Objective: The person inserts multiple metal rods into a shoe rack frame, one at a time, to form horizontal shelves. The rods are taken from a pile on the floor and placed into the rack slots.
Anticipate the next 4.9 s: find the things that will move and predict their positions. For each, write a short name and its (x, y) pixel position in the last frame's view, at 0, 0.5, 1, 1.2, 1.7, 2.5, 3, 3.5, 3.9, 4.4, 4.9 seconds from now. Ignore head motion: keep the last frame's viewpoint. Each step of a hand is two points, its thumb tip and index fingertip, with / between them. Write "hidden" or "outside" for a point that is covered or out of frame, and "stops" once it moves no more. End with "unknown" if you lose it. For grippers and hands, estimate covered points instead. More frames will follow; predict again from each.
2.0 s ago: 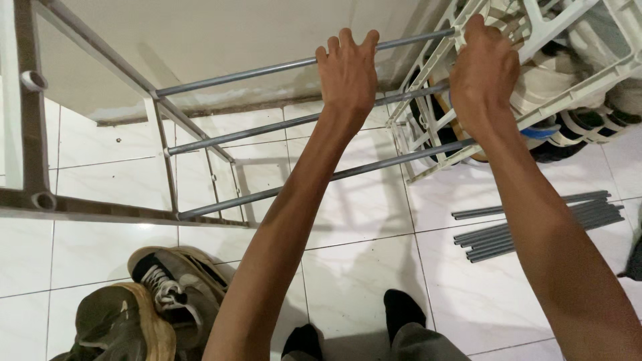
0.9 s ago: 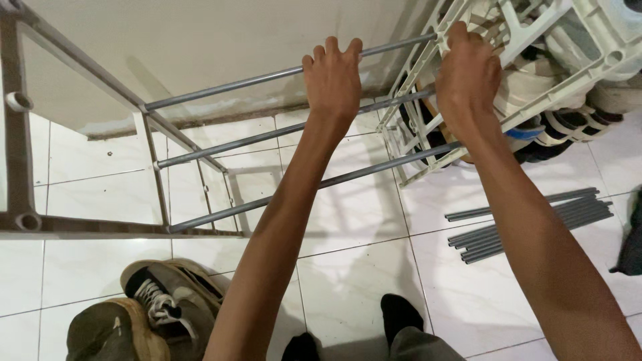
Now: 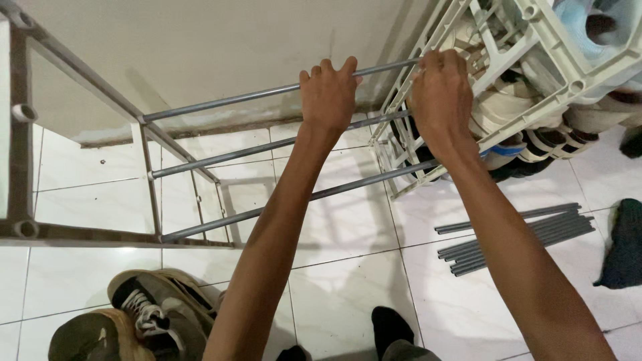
left hand: (358, 79)/(348, 74) (357, 78)/(347, 78) (254, 105)/(222, 92) (212, 122)/(157, 114) (205, 131)/(161, 129) (215, 142)/(173, 124) (242, 130)/(195, 111) (316, 117)/(286, 87) (424, 133)/(419, 94) (510, 187)/(526, 169) (508, 213)/(525, 196)
right hand: (418, 76)/(424, 62) (395, 74)/(436, 58) (402, 68)/(440, 57) (402, 71)/(441, 62) (399, 78)/(445, 61) (398, 78)/(444, 59) (408, 67)/(440, 70) (390, 103)/(415, 80) (429, 165)/(433, 140) (545, 213)/(552, 196) (572, 236)/(580, 229)

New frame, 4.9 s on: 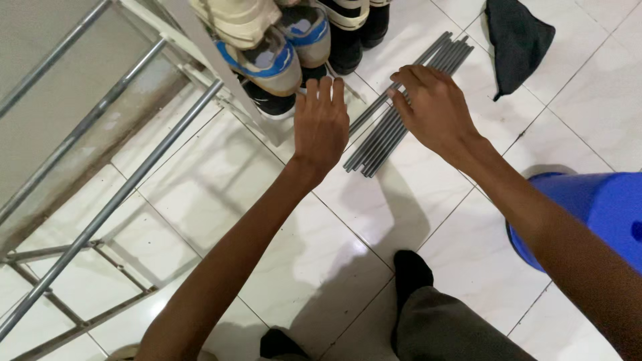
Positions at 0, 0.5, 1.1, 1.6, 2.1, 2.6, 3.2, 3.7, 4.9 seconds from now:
gray metal rod: (389, 91) (389, 91) (389, 91) (400, 86) (373, 97) (345, 122) (250, 185) (190, 221) (132, 226)
left hand: (338, 107)/(336, 82) (345, 127)/(345, 119) (344, 133)/(345, 127) (346, 130)/(346, 126) (335, 125)/(329, 124) (296, 156)/(294, 151) (235, 192)/(232, 189) (178, 232)/(172, 231) (115, 242)/(100, 236)
right hand: (393, 92)/(397, 81) (407, 105)/(408, 101) (398, 101)/(387, 93) (393, 100)/(385, 94) (383, 100)/(368, 91) (351, 124)/(342, 121) (255, 186)/(247, 180) (196, 223)/(185, 221) (129, 235)/(132, 228)

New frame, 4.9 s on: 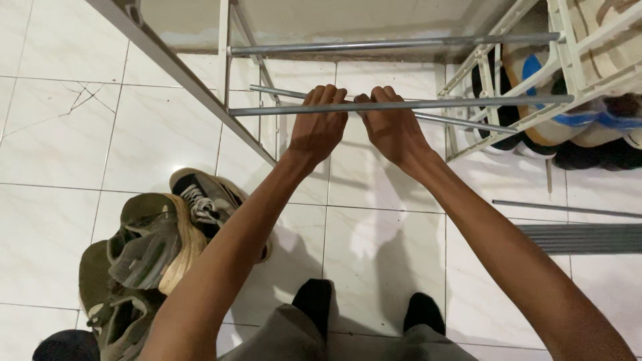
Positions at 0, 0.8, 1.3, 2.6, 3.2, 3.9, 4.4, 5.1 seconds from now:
gray metal rod: (381, 108) (378, 71) (374, 62) (377, 61) (382, 50) (374, 45) stops
left hand: (342, 106)/(342, 93) (293, 70)/(256, 53) (289, 81)/(253, 59) (290, 84)/(254, 58) (287, 83)/(258, 51) (290, 86)/(257, 52) (288, 86)/(259, 55) (294, 91)/(265, 53)
right hand: (360, 111)/(363, 108) (358, 73)/(360, 69) (351, 66)/(356, 67) (353, 69)/(357, 69) (355, 58)/(341, 51) (346, 48)/(338, 45) (334, 52)/(337, 49) (334, 55)/(342, 64)

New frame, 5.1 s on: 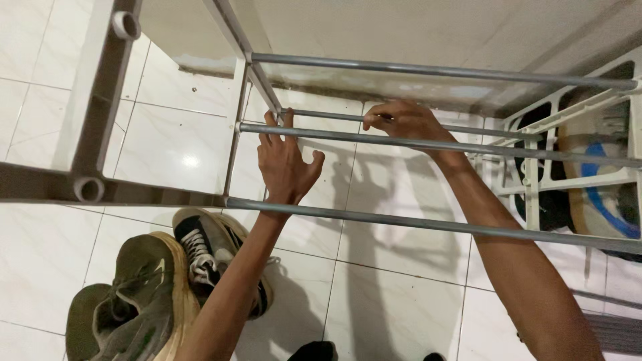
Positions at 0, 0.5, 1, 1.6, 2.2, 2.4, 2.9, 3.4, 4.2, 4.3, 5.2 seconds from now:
gray metal rod: (410, 123) (410, 124) (409, 122) (405, 120) (409, 120) (404, 122) (401, 120) (400, 119) (401, 119) (397, 121) (394, 121)
left hand: (315, 151)/(287, 109) (317, 144)/(288, 109) (316, 146)/(303, 132) (316, 149)/(307, 139) (329, 150)/(310, 123) (366, 147)/(363, 115) (463, 139)/(489, 119) (510, 131)/(530, 131) (500, 131)/(537, 118) (491, 131)/(538, 119) (488, 131)/(526, 119)
right hand: (365, 121)/(371, 129) (358, 121)/(358, 113) (356, 118)/(357, 114) (355, 114)/(355, 117) (389, 121)/(389, 112) (424, 129)/(427, 125) (521, 159)/(536, 143) (521, 171)/(535, 145) (519, 170)/(547, 141) (522, 168)/(550, 138) (513, 166)/(544, 134)

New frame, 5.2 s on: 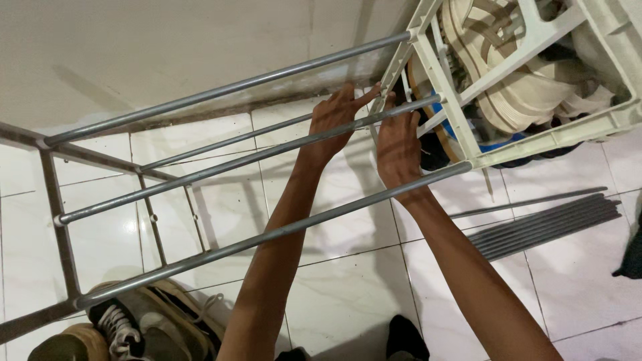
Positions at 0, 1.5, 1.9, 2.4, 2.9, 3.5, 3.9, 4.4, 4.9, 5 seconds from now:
left hand: (352, 106)/(376, 84) (360, 106)/(365, 91) (337, 110)/(329, 105) (336, 110)/(328, 112) (338, 110)/(331, 103) (324, 119)/(316, 115) (324, 113)/(314, 116) (327, 112)/(320, 115) (282, 132)/(281, 117) (260, 144)/(261, 128)
right hand: (386, 130)/(394, 93) (390, 125)/(392, 93) (392, 117)/(397, 90) (391, 118)/(393, 91) (388, 114)/(390, 91) (389, 126)/(391, 94) (386, 126)/(390, 94) (385, 121)/(395, 91) (315, 153)/(310, 121) (296, 156)/(287, 124)

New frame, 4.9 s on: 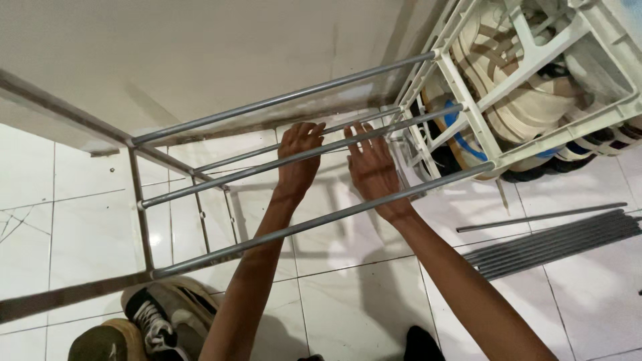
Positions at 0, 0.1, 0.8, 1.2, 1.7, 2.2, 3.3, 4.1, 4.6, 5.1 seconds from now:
gray metal rod: (542, 217) (542, 217) (542, 217) (542, 217) (542, 217) (542, 217) (542, 217) (558, 234) (611, 255) (551, 262)
left hand: (321, 137)/(322, 124) (301, 147)/(304, 133) (288, 155)/(289, 148) (290, 153)/(288, 149) (289, 158)/(288, 141) (349, 190)/(350, 182) (481, 250)/(483, 243) (475, 242)/(477, 235) (490, 250)/(490, 246) (447, 248)/(451, 242)
right hand: (351, 157)/(349, 128) (334, 158)/(330, 129) (307, 143)/(313, 140) (307, 146)/(317, 146) (305, 150)/(310, 128) (361, 198)/(366, 195) (523, 279)/(526, 274) (534, 268)/(535, 280) (527, 264)/(535, 248) (464, 254)/(460, 243)

